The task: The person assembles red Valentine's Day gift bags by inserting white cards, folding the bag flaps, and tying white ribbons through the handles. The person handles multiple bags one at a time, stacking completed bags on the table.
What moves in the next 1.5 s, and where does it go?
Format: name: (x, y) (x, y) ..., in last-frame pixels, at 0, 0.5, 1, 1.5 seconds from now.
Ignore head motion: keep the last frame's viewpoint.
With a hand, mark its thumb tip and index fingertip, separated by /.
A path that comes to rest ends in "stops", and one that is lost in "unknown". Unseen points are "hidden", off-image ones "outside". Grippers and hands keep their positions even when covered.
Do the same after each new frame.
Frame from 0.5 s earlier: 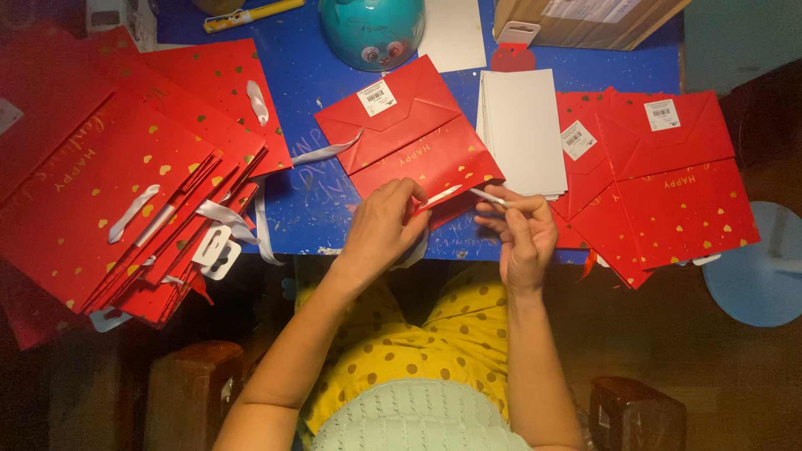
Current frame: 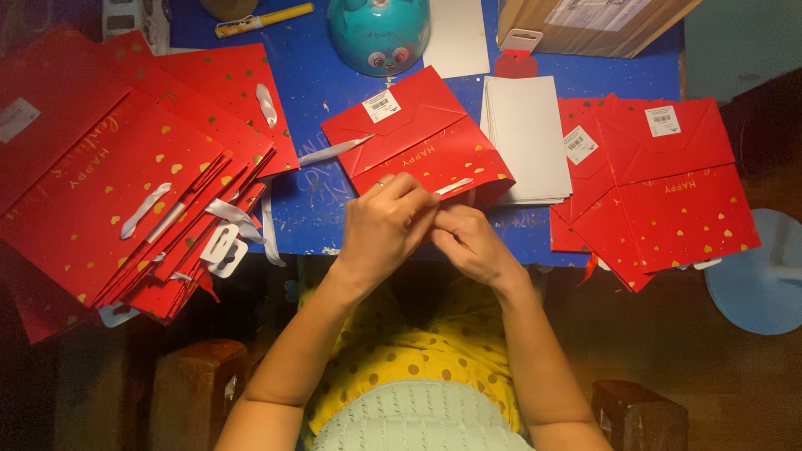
red gift bag: (417, 144) (416, 152) (427, 162) (468, 123)
white ribbon handle: (452, 187) (443, 190) (453, 222) hidden
left hand: (433, 206)/(429, 203) (425, 208)/(421, 207) (448, 236)/(437, 238) (403, 197)/(401, 180)
right hand: (437, 233)/(432, 233) (456, 196)/(442, 194) (473, 203)/(458, 206) (469, 217)/(473, 198)

